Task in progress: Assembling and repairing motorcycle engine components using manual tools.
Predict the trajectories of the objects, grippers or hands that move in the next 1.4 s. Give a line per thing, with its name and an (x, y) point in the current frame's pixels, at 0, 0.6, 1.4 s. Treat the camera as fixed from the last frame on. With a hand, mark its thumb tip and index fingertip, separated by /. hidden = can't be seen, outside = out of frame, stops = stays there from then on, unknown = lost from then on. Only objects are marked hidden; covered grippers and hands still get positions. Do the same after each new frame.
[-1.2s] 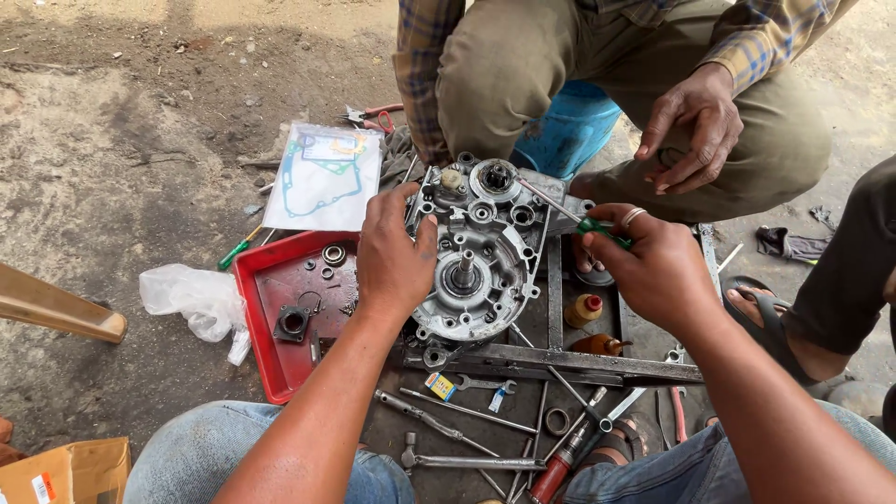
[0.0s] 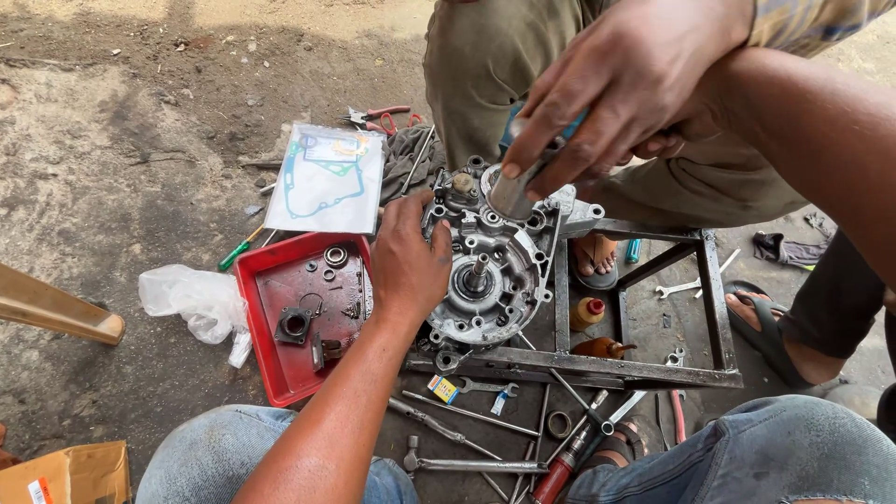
left hand: (443, 221)/(429, 192) (427, 230)/(420, 187) (440, 227)/(421, 183)
right hand: (598, 125)/(576, 129) (596, 200)/(601, 202) (582, 246)/(589, 217)

